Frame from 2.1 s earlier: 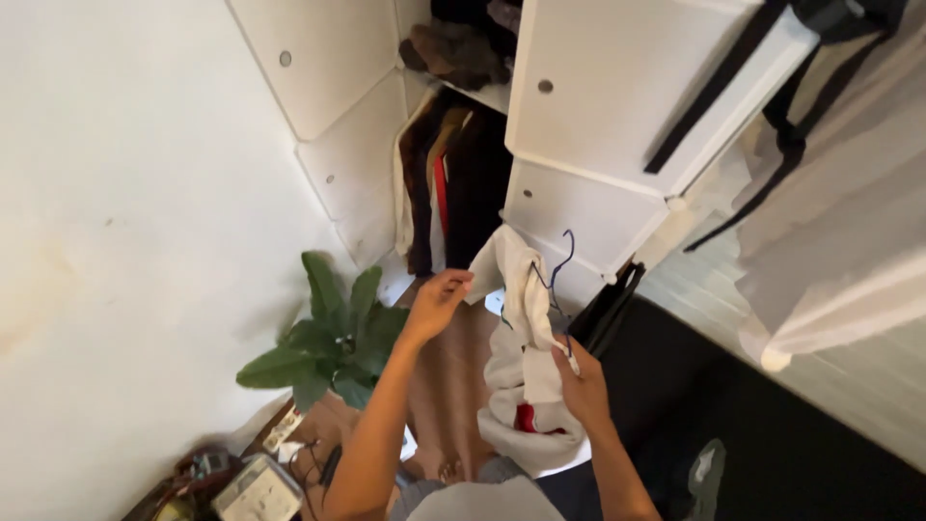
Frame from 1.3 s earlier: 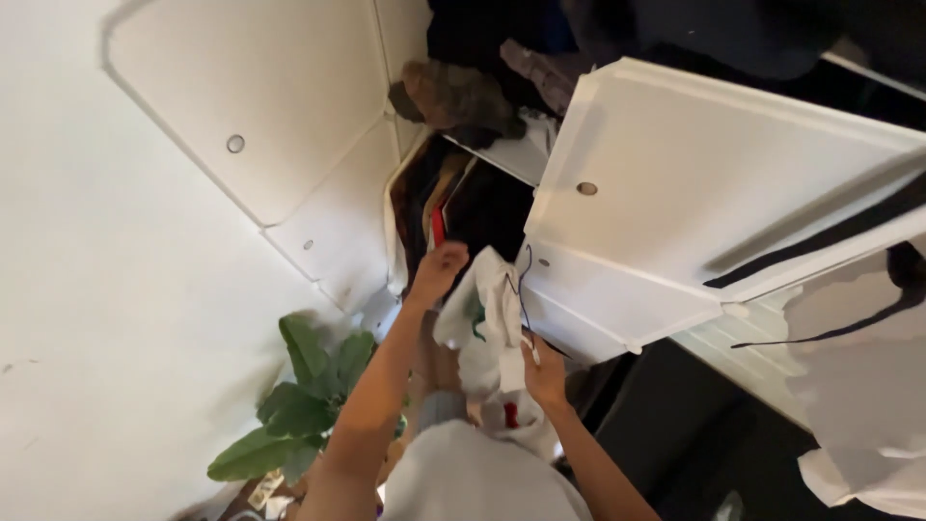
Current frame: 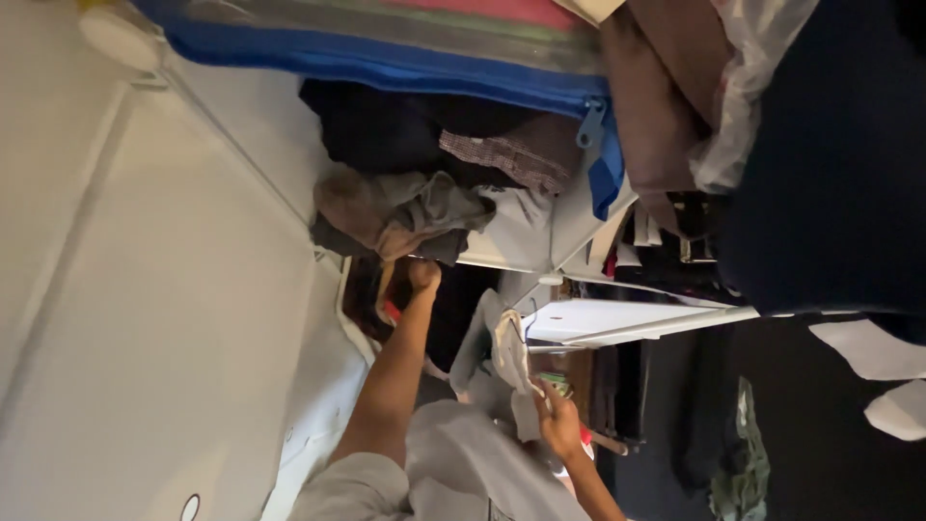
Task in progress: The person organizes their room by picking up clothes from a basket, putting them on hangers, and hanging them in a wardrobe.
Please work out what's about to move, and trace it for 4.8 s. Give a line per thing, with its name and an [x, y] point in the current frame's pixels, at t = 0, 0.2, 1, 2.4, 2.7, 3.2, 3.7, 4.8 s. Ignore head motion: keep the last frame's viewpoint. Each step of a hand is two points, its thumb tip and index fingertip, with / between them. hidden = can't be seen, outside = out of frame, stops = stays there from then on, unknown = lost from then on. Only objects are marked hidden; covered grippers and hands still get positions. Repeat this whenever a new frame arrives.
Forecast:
white sweatshirt on a blue hanger: [496, 362] [488, 364] [482, 362] [489, 267] [482, 251] [497, 254] [494, 274] [491, 345]
left hand: [437, 255]/[438, 259] [434, 264]/[435, 263] [448, 288]/[439, 277] [451, 263]/[464, 247] [443, 255]/[453, 234] [445, 253]/[454, 233] [457, 250]/[464, 233] [472, 299]/[471, 285]
right hand: [534, 394]/[532, 376] [518, 380]/[514, 365] [506, 336]/[500, 323] [474, 272]/[473, 259] [472, 246]/[468, 234] [486, 232]/[477, 228] [475, 253]/[505, 240] [476, 298]/[504, 263]

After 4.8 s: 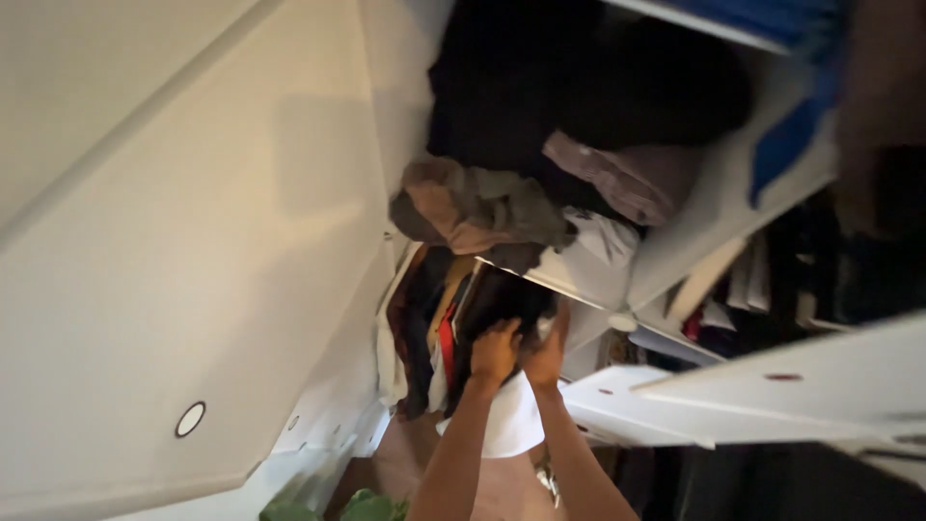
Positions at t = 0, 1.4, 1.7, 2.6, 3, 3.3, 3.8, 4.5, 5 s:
white sweatshirt on a blue hanger: [514, 405] [463, 399] stops
left hand: [517, 336]/[518, 321] outside outside outside outside outside outside outside outside
right hand: [523, 334]/[563, 302] outside outside outside outside outside outside outside outside

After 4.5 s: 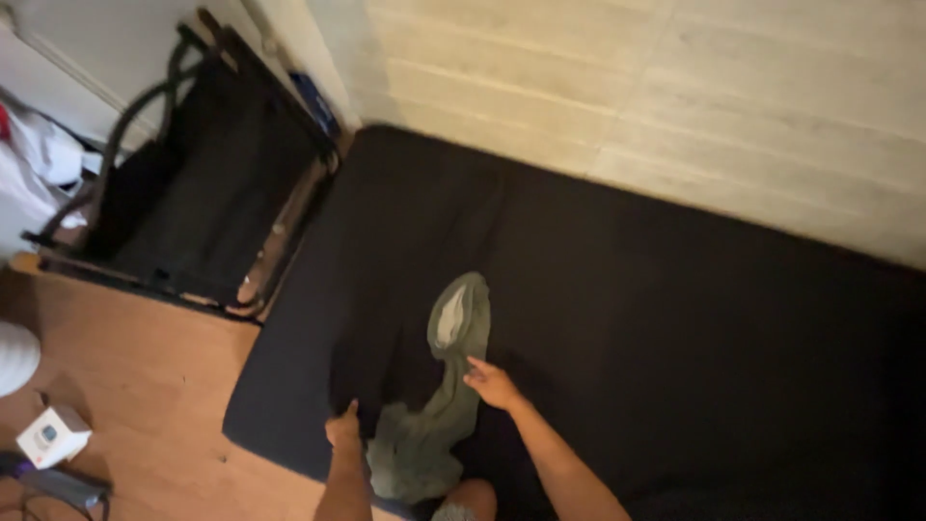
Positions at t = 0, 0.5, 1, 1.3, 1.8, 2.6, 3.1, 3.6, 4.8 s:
black long-sleeved shirt: [379, 379] [404, 371] [487, 445] outside outside outside outside outside outside
left hand: [355, 395]/[333, 417] [387, 358]/[375, 350] outside/[448, 473] outside outside [514, 443]/[516, 431] outside outside outside
right hand: [464, 376]/[467, 356] [441, 386]/[447, 357] [499, 408]/[522, 377] outside outside outside outside outside outside

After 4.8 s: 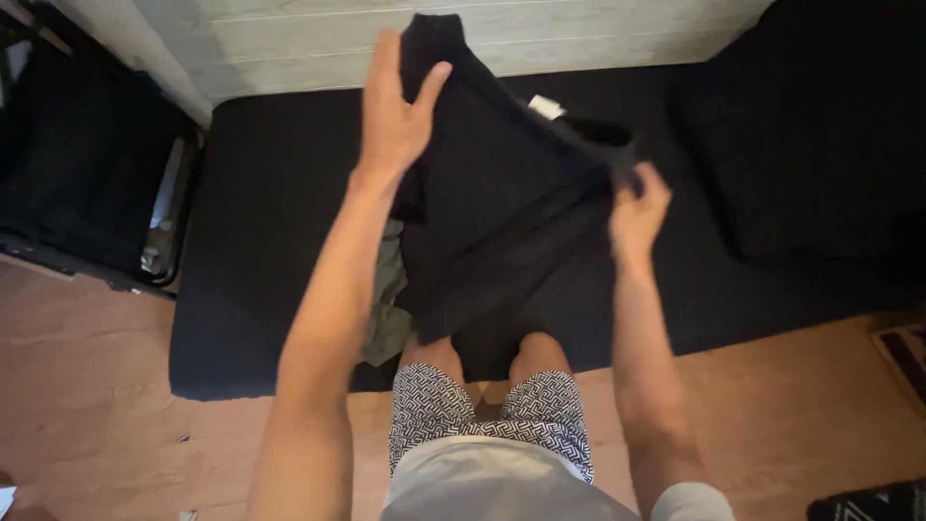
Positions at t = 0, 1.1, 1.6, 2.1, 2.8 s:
black long-sleeved shirt: [499, 203] [518, 184] [521, 140] [503, 199] [497, 224]
left hand: [441, 64]/[408, 25] [346, 96]/[317, 85] [424, 28]/[411, 31] [457, 191]/[451, 172] [387, 283]/[360, 270]

